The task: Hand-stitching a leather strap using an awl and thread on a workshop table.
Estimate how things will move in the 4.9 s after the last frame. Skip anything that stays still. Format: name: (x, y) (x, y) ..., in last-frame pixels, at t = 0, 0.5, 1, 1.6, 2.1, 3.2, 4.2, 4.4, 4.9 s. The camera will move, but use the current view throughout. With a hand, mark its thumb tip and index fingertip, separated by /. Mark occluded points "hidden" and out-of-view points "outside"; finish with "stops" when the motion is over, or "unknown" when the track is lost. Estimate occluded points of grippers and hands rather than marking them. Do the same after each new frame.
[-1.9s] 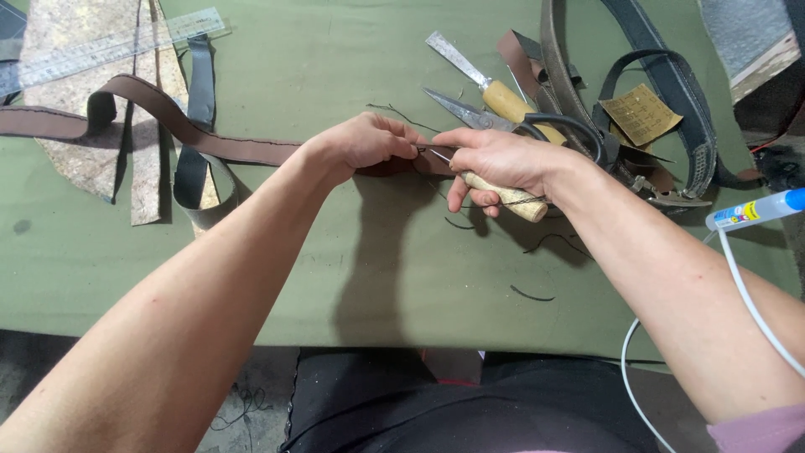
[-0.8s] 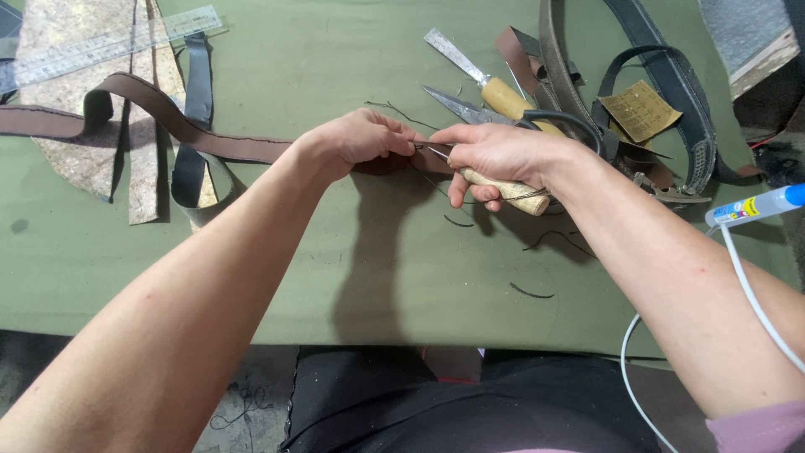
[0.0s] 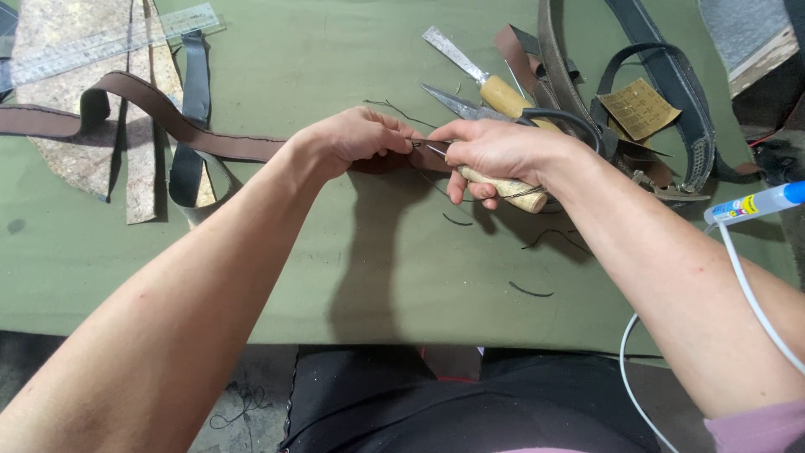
wooden-handled stitching awl: (494, 182) (480, 186) (466, 200) (453, 214) (454, 214) (444, 212) (437, 211) (438, 207) (450, 151)
left hand: (409, 151)/(421, 144) (429, 150)/(425, 146) (421, 141)/(427, 137) (420, 147)/(426, 142) (423, 143)/(426, 136) (420, 126)/(431, 139) (414, 125)/(408, 137) (417, 120)/(420, 134) (407, 110)/(406, 137)
right hand: (450, 162)/(436, 137) (443, 163)/(441, 139) (441, 163)/(437, 141) (436, 160)/(431, 147) (436, 158)/(435, 149) (430, 164)/(441, 127) (425, 164)/(428, 146) (416, 154)/(421, 135) (443, 150)/(477, 103)

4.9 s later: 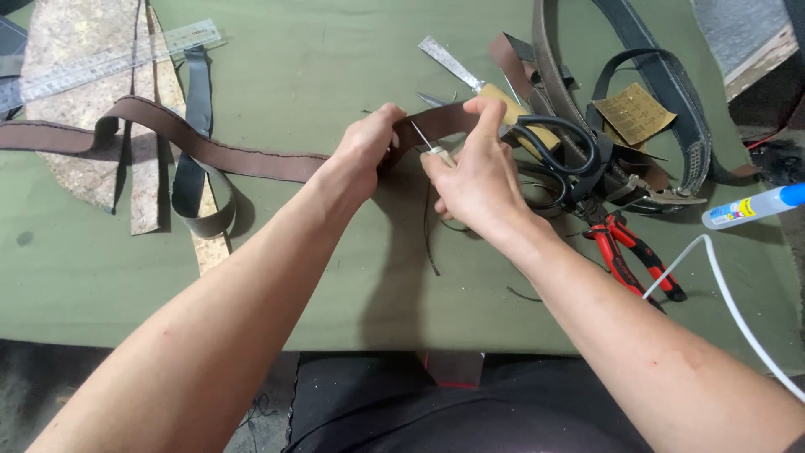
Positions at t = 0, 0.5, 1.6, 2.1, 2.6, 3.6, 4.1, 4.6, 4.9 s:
wooden-handled stitching awl: (443, 160) (437, 170) (421, 171) (420, 166) (410, 168) (457, 194) (466, 158) (470, 191) (473, 193)
black stitching thread: (426, 220) (426, 220) (426, 220) (426, 220) (426, 220) (426, 220) (421, 135) (424, 138) (434, 152)
left hand: (402, 119)/(401, 146) (405, 127)/(408, 136) (401, 121)/(412, 135) (404, 119)/(416, 134) (401, 125)/(413, 140) (418, 145)/(414, 153) (411, 135)/(414, 146) (406, 145)/(415, 143) (422, 158)/(431, 155)
right hand: (436, 159)/(468, 113) (434, 137)/(415, 171) (415, 133)/(411, 165) (414, 128)/(407, 163) (393, 132)/(404, 153) (433, 163)/(453, 129) (455, 154)/(456, 136) (454, 192)/(449, 149) (456, 191)/(451, 147)

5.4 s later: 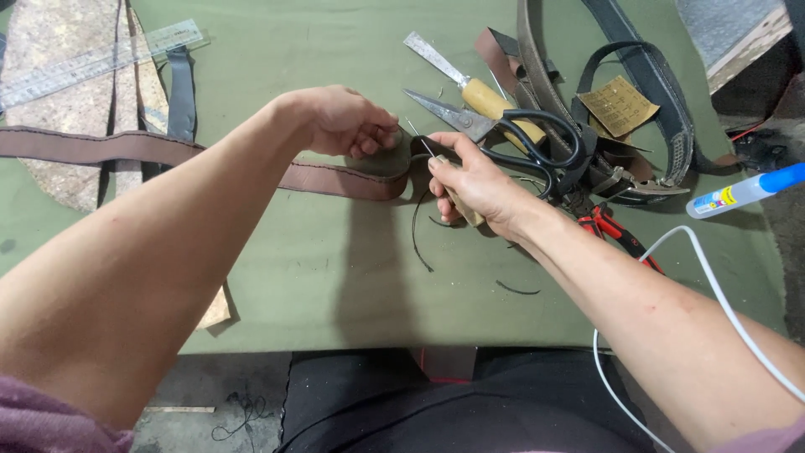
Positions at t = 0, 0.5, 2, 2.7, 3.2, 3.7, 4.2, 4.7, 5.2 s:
long brown leather strap: (195, 154) (295, 176) (206, 159) (175, 158) (166, 154) (272, 175) (269, 174) (202, 162) (224, 169)
wooden-handled stitching awl: (453, 189) (454, 189) (439, 195) (440, 191) (441, 196) (438, 206) (438, 204) (435, 200) (437, 195)
black stitching thread: (402, 131) (406, 125) (391, 116) (375, 148) (389, 130) (383, 129) (393, 124) (396, 126) (401, 132)
left hand: (391, 124)/(397, 135) (418, 114)/(405, 119) (394, 102)/(389, 104) (375, 117)/(401, 92) (383, 125)/(382, 133) (397, 120)/(396, 131) (401, 112)/(398, 123) (387, 112)/(396, 122) (401, 140)/(406, 134)
right hand: (432, 162)/(430, 140) (432, 162)/(428, 144) (428, 163)/(412, 121) (425, 152)/(413, 120) (432, 159)/(425, 141) (424, 166)/(412, 133) (433, 165)/(417, 136) (430, 158)/(434, 130) (420, 147)/(434, 140)

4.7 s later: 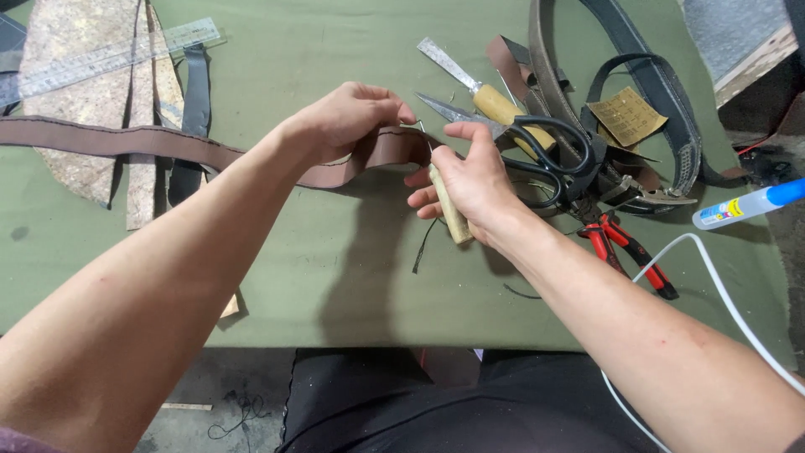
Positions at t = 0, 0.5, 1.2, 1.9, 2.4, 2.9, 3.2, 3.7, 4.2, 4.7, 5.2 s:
long brown leather strap: (220, 156) (240, 164) (248, 161) (246, 161) (246, 161) (251, 164) (252, 166) (244, 165) (223, 154) (220, 153) (227, 156)
wooden-handled stitching awl: (447, 201) (448, 197) (449, 194) (451, 195) (450, 193) stops
black stitching thread: (410, 127) (414, 134) (415, 129) (423, 135) (424, 134) (424, 132) (425, 131) (423, 126) (417, 123) (425, 119) (424, 127)
left hand: (402, 113)/(410, 124) (413, 142)/(419, 136) (423, 128)/(419, 133) (438, 141)/(429, 136) (435, 146)/(424, 143) (423, 141)/(425, 140) (423, 141)/(424, 140) (414, 120)/(412, 127) (418, 116)/(405, 121) (432, 106)/(414, 114) (430, 119)/(416, 124)

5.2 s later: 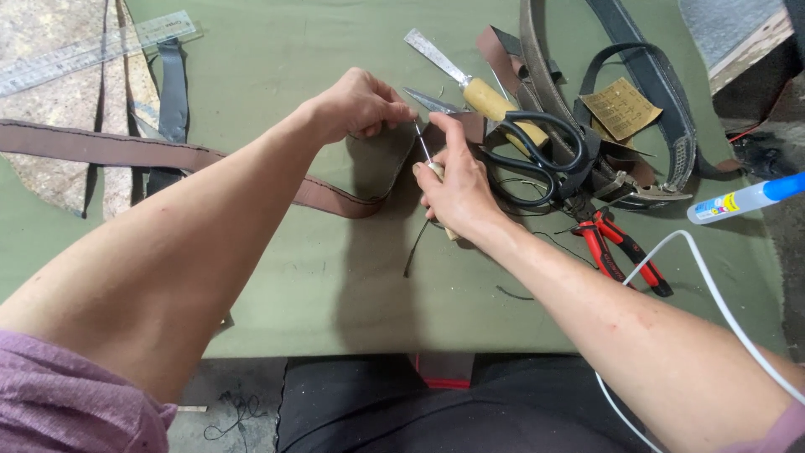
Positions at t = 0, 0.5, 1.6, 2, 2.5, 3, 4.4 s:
long brown leather strap: (204, 160) (220, 169) (213, 165) (197, 158) (234, 177) (296, 143) (230, 152)
wooden-handled stitching awl: (440, 186) (440, 186) (441, 193) (441, 191) (442, 200) (494, 188) (447, 214)
left hand: (419, 115)/(403, 120) (401, 113)/(403, 122) (413, 108)/(405, 112) (403, 107)/(404, 95) (410, 177)/(404, 151) (310, 158)/(296, 160) (404, 128)/(409, 135)
right hand: (420, 168)/(432, 116) (421, 167)/(439, 120) (423, 165)/(429, 144) (423, 164)/(429, 144) (422, 163)/(428, 118) (473, 141)/(473, 118) (431, 160)/(430, 151)

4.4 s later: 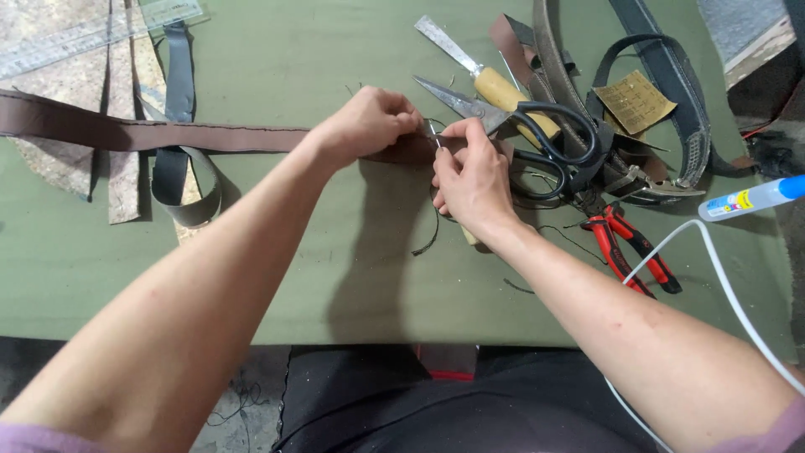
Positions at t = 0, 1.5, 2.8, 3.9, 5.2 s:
left hand: (416, 119)/(419, 126) (421, 114)/(418, 113) (430, 113)/(426, 112) (416, 126)/(416, 128) (439, 145)/(430, 128)

